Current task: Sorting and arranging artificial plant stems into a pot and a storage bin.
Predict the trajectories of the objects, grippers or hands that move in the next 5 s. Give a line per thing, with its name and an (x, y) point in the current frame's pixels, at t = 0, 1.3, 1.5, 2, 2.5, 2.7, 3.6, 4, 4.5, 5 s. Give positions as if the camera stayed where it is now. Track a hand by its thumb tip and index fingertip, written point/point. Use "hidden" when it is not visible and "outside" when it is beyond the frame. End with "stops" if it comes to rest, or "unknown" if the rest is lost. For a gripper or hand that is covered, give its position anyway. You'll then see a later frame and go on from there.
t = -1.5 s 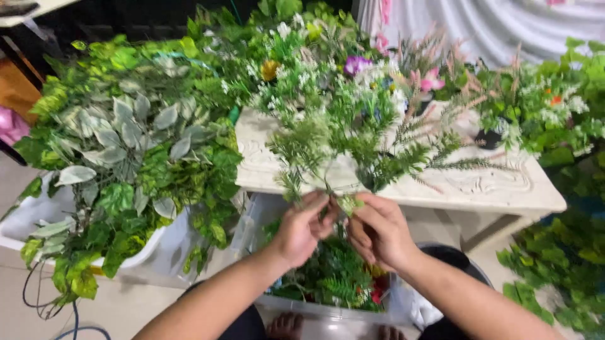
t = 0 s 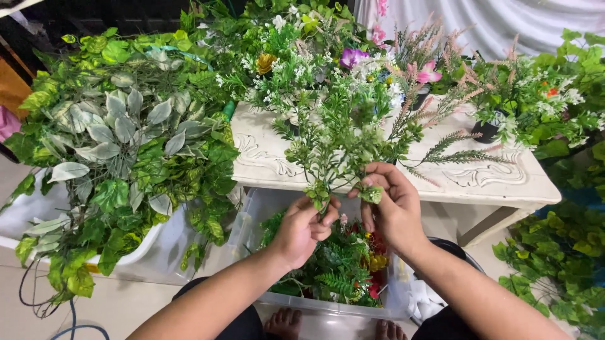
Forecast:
green artificial leafy sprig with pale tips: (338, 151) (333, 149) (335, 148) (339, 148) (336, 146) (330, 143) (328, 144) (332, 165) (334, 159) (336, 160)
left hand: (323, 199)/(338, 202) (320, 195)/(331, 201) (321, 194)/(332, 201) (325, 198)/(334, 204) (324, 196)/(334, 202) (317, 191)/(326, 196) (314, 192)/(327, 197) (327, 206)/(331, 228) (319, 199)/(331, 212) (324, 203)/(335, 218)
right hand: (372, 182)/(365, 171) (363, 196)/(360, 169) (368, 192)/(361, 169) (362, 189)/(357, 176) (362, 180)/(358, 171) (378, 175)/(367, 171) (355, 193)/(348, 196) (369, 187)/(356, 193) (370, 184)/(356, 191) (364, 191)/(360, 203)

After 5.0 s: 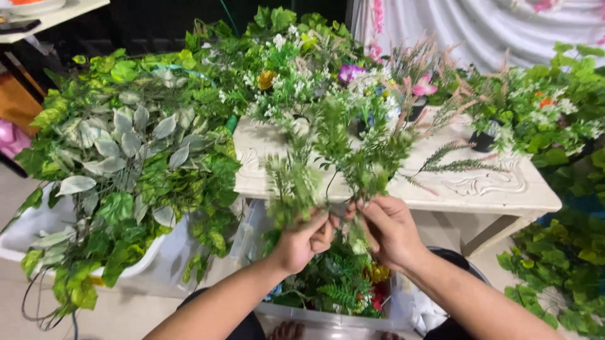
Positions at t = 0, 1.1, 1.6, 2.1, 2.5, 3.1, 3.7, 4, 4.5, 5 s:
green artificial leafy sprig with pale tips: (336, 170) (338, 163) (338, 161) (337, 156) (339, 152) (341, 147) (337, 140) (338, 142) (354, 150) (356, 149)
left hand: (325, 212)/(336, 227) (322, 200)/(319, 216) (324, 207)/(335, 218) (326, 205)/(339, 216) (329, 203)/(340, 212) (326, 201)/(337, 211) (323, 190)/(331, 200) (327, 192)/(335, 202) (329, 197)/(337, 205) (331, 198)/(340, 210)
right hand: (364, 200)/(360, 212) (356, 208)/(350, 211) (362, 195)/(355, 210) (361, 191)/(354, 203) (365, 192)/(357, 197) (367, 188)/(360, 197) (368, 189)/(359, 185) (362, 188)/(360, 189) (368, 189)/(351, 191) (366, 195)/(354, 203)

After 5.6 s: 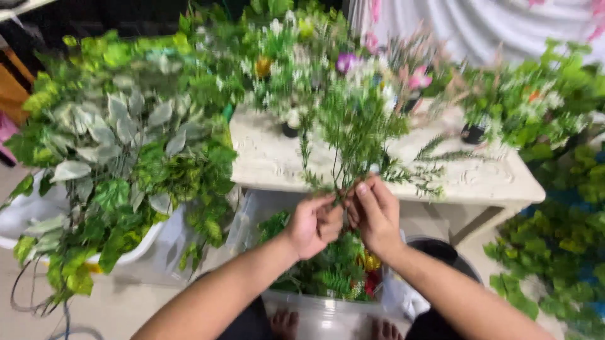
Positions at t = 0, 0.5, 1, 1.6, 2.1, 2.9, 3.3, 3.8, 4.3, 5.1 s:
green artificial leafy sprig with pale tips: (357, 142) (366, 138) (361, 135) (356, 138) (360, 142) (356, 135) (357, 132) (345, 139) (354, 143) (356, 138)
left hand: (333, 192)/(317, 217) (340, 193)/(343, 188) (336, 190)/(344, 191) (333, 186)/(331, 200) (339, 187)/(340, 200) (336, 188)/(339, 199) (334, 184)/(345, 191) (329, 188)/(342, 192) (333, 187)/(344, 196) (336, 189)/(348, 194)
right hand: (364, 187)/(354, 198) (374, 177)/(359, 180) (372, 180)/(354, 187) (365, 179)/(355, 189) (364, 191)/(351, 206) (371, 176)/(363, 190) (370, 185)/(357, 192) (365, 186)/(360, 185) (366, 181)/(356, 185) (372, 179)/(358, 184)

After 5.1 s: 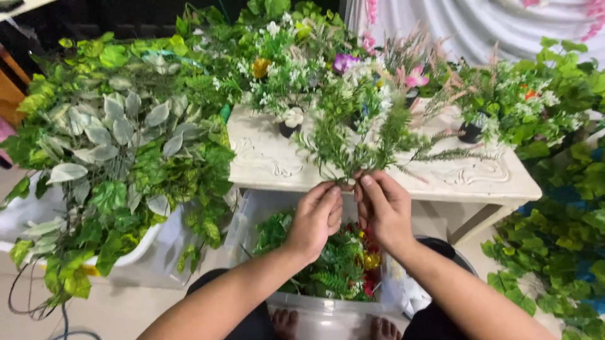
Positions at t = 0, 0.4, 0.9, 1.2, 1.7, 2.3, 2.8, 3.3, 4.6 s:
green artificial leafy sprig with pale tips: (354, 137) (353, 143) (353, 145) (349, 140) (345, 146) (342, 145) (340, 133) (329, 127) (333, 141)
left hand: (335, 188)/(347, 192) (334, 188)/(338, 199) (338, 190)/(338, 210) (337, 187)/(341, 207) (336, 189)/(337, 202) (328, 186)/(339, 197) (327, 176)/(334, 191) (321, 173)/(331, 186) (317, 183)/(322, 203)
right hand: (370, 178)/(356, 182) (374, 175)/(354, 195) (372, 185)/(367, 194) (372, 176)/(363, 207) (373, 178)/(360, 190) (366, 177)/(351, 194) (364, 180)/(350, 184) (366, 176)/(357, 175) (351, 189)/(344, 198)

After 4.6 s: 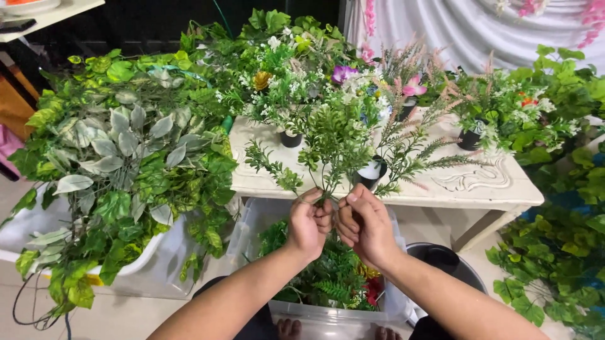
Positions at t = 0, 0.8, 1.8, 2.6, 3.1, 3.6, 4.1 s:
green artificial leafy sprig with pale tips: (333, 146) (320, 138) (328, 137) (331, 134) (330, 132) (327, 135) (334, 128)
left hand: (317, 188)/(322, 207) (311, 181)/(320, 196) (321, 181)/(329, 190) (321, 184)/(332, 192) (317, 186)/(329, 195) (313, 183)/(327, 189) (322, 180)/(337, 186)
right hand: (351, 194)/(343, 203) (345, 196)/(335, 201) (353, 187)/(347, 193) (345, 193)/(345, 212) (345, 188)/(332, 202) (345, 191)/(326, 200) (362, 179)/(349, 181)

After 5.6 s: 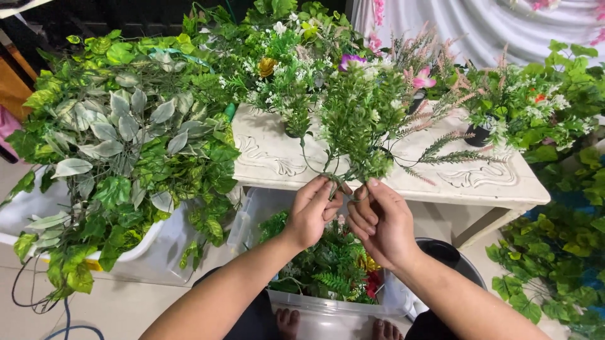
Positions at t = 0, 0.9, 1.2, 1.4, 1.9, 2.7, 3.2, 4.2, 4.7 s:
green artificial leafy sprig with pale tips: (350, 125) (363, 133) (362, 136) (363, 134) (365, 135) (358, 122) (414, 107) (458, 90) (462, 96)
left hand: (328, 182)/(341, 193) (341, 186)/(354, 195) (344, 189)/(353, 202) (341, 188)/(345, 203) (342, 188)/(342, 202) (342, 183)/(356, 184) (380, 165)/(381, 160) (374, 180)/(354, 164) (380, 189)/(354, 160)
right hand: (374, 180)/(360, 196) (372, 198)/(359, 201) (373, 200)/(359, 213) (371, 202)/(359, 219) (370, 203)/(357, 218) (362, 189)/(358, 170) (385, 168)/(387, 154) (425, 134)/(431, 125) (419, 140)/(423, 132)

